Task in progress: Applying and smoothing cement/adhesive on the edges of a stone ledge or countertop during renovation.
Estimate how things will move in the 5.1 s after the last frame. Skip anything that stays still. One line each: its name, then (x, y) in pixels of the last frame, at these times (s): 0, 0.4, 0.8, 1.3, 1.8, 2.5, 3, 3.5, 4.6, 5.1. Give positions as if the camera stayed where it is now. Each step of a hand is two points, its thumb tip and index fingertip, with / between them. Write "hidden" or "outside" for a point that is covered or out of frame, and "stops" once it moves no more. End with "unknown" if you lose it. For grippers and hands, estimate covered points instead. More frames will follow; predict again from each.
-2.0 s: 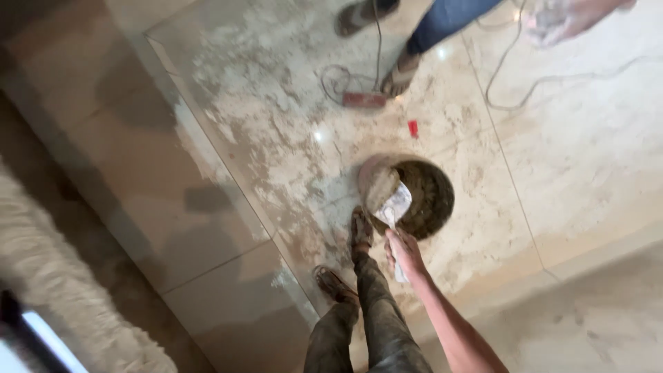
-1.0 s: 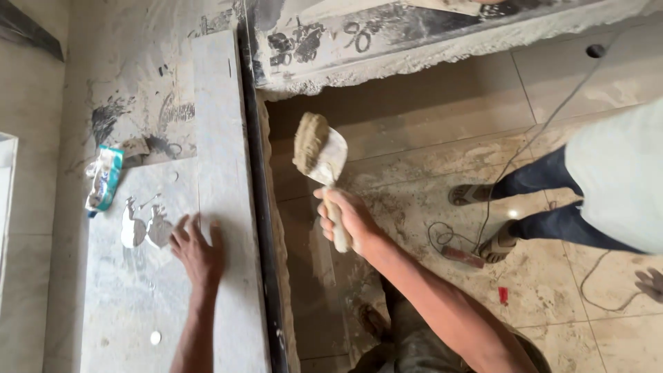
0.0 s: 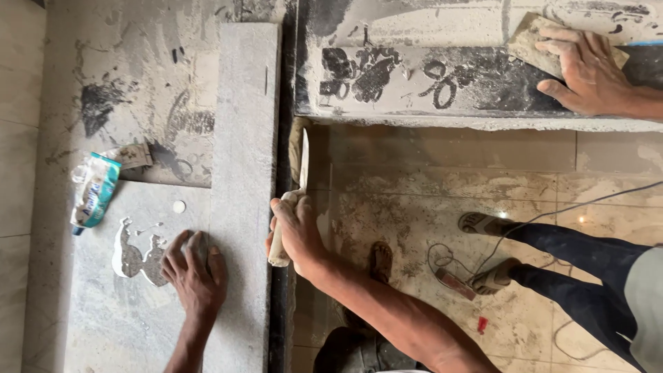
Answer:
metal trowel with pale handle: (299, 188) (322, 211) (299, 237) (298, 254) (298, 274) (331, 235) (322, 275) (284, 290) outside outside
left hand: (213, 249)/(198, 233) (211, 251)/(198, 236) (213, 250)/(200, 238) (233, 297)/(221, 278) (233, 296)/(219, 278) (231, 296)/(219, 277) (231, 297)/(219, 277) (240, 298)/(221, 279) unknown
right hand: (275, 200)/(280, 207) (308, 223)/(307, 229) (274, 254)/(273, 255) (271, 261)/(274, 265) (274, 300)/(270, 301) (309, 260)/(306, 260) (299, 294)/(296, 304) (246, 301)/(241, 318) outside outside

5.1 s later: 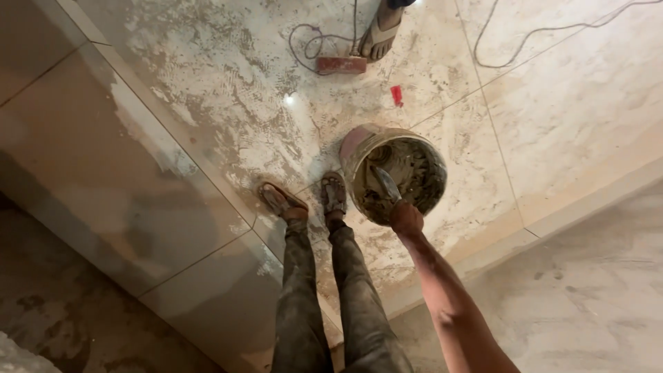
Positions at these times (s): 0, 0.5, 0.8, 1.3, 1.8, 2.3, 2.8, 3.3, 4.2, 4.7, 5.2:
metal trowel with pale handle: (393, 192) (388, 211) (314, 206) outside outside outside outside outside outside outside outside
right hand: (393, 205)/(397, 210) (389, 224)/(394, 235) (323, 234)/(311, 240) outside outside outside outside outside outside outside outside

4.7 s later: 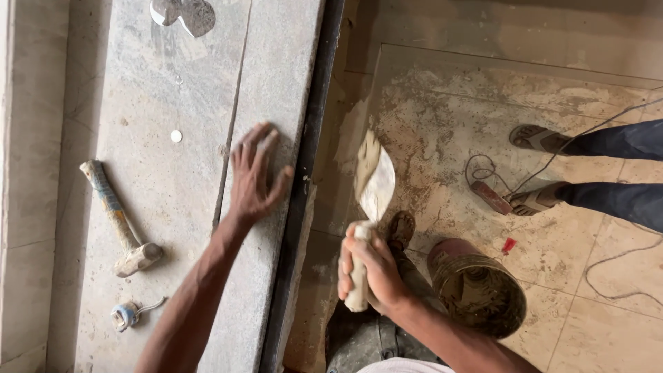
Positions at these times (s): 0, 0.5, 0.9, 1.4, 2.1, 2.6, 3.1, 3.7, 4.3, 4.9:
metal trowel with pale handle: (372, 218) (330, 243) (300, 258) (286, 254) (450, 325) (473, 312) (461, 321) (348, 293) (284, 280) (274, 324)
left hand: (287, 167)/(278, 135) (298, 196)/(307, 183) (251, 174)/(255, 160) (257, 187)/(264, 170) (251, 185)/(260, 170) unknown
right hand: (348, 242)/(347, 245) (307, 259)/(304, 264) (267, 276)/(267, 281) (241, 261)/(250, 263) (436, 339)/(438, 339) (470, 324)/(472, 331) (461, 325)/(467, 338) (340, 306)/(330, 304) (246, 288)/(248, 291) (241, 327)/(242, 330)

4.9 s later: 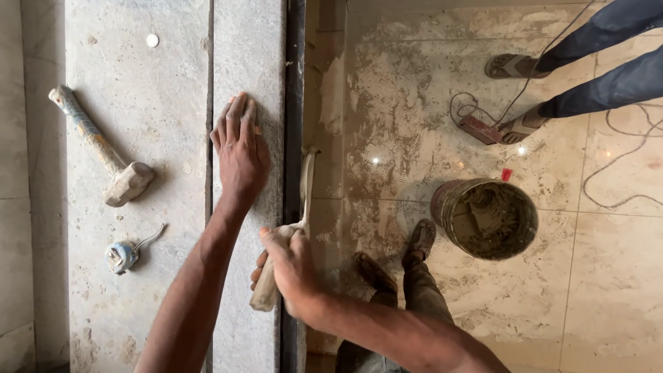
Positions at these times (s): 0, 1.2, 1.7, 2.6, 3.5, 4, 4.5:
metal trowel with pale handle: (301, 225) (339, 203) (330, 288) (312, 349) (453, 298) (492, 227) (480, 243)
left hand: (255, 129)/(251, 103) (250, 168)/(246, 139) (250, 166)/(247, 138) (249, 191)/(242, 162) (249, 199)/(243, 178) unknown
right hand: (265, 229)/(266, 239) (315, 214)/(325, 236) (313, 309)/(316, 313) (290, 353)/(283, 363) (439, 323)/(435, 317) (490, 240)/(503, 245) (479, 247)/(488, 252)

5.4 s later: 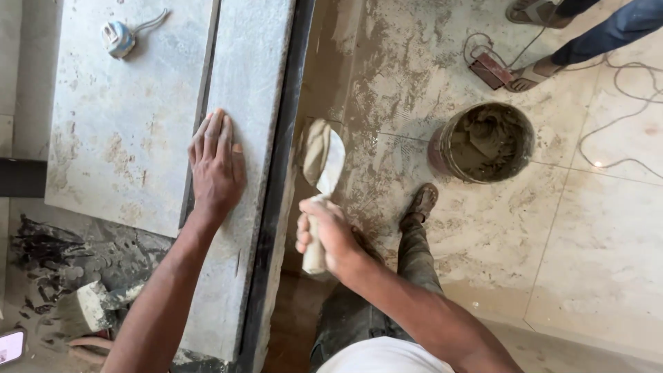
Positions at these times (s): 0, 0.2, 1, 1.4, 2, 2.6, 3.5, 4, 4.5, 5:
metal trowel with pale handle: (324, 193) (298, 200) (276, 244) (282, 260) (297, 274) (270, 310) (246, 335) (345, 290) (284, 323) (295, 289)
left hand: (236, 146)/(226, 119) (237, 144)/(226, 117) (236, 146)/(226, 119) (236, 147)/(225, 120) (226, 177)/(221, 151) stops
right hand: (302, 206)/(304, 210) (267, 207)/(269, 216) (242, 250)/(242, 258) (257, 267)/(260, 277) (272, 280)/(272, 292) (239, 321)/(245, 322) outside/(219, 371) (340, 319)/(350, 309) (283, 361)/(289, 336) (297, 325)/(304, 308)

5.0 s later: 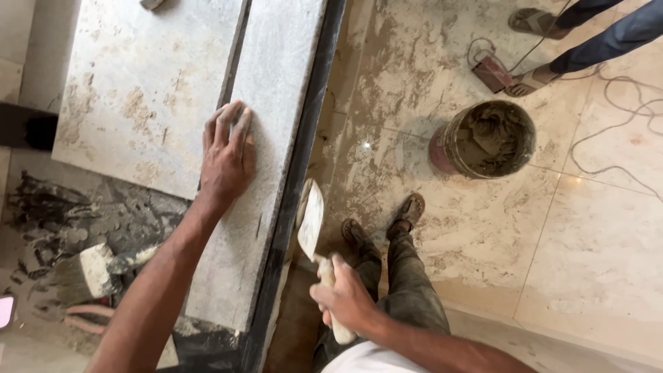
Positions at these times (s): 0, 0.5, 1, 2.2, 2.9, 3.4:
metal trowel with pale handle: (313, 255) (328, 220) (336, 181) (355, 106) (390, 28) outside
left hand: (248, 135)/(247, 110) (248, 136)/(245, 112) (248, 135)/(245, 110) (246, 140)/(244, 111) (241, 141)/(242, 111) (235, 107)/(236, 104)
right hand: (315, 289)/(321, 275) (327, 255)/(334, 242) (335, 212)/(342, 204) (360, 140)/(366, 133) (390, 63)/(389, 58) outside

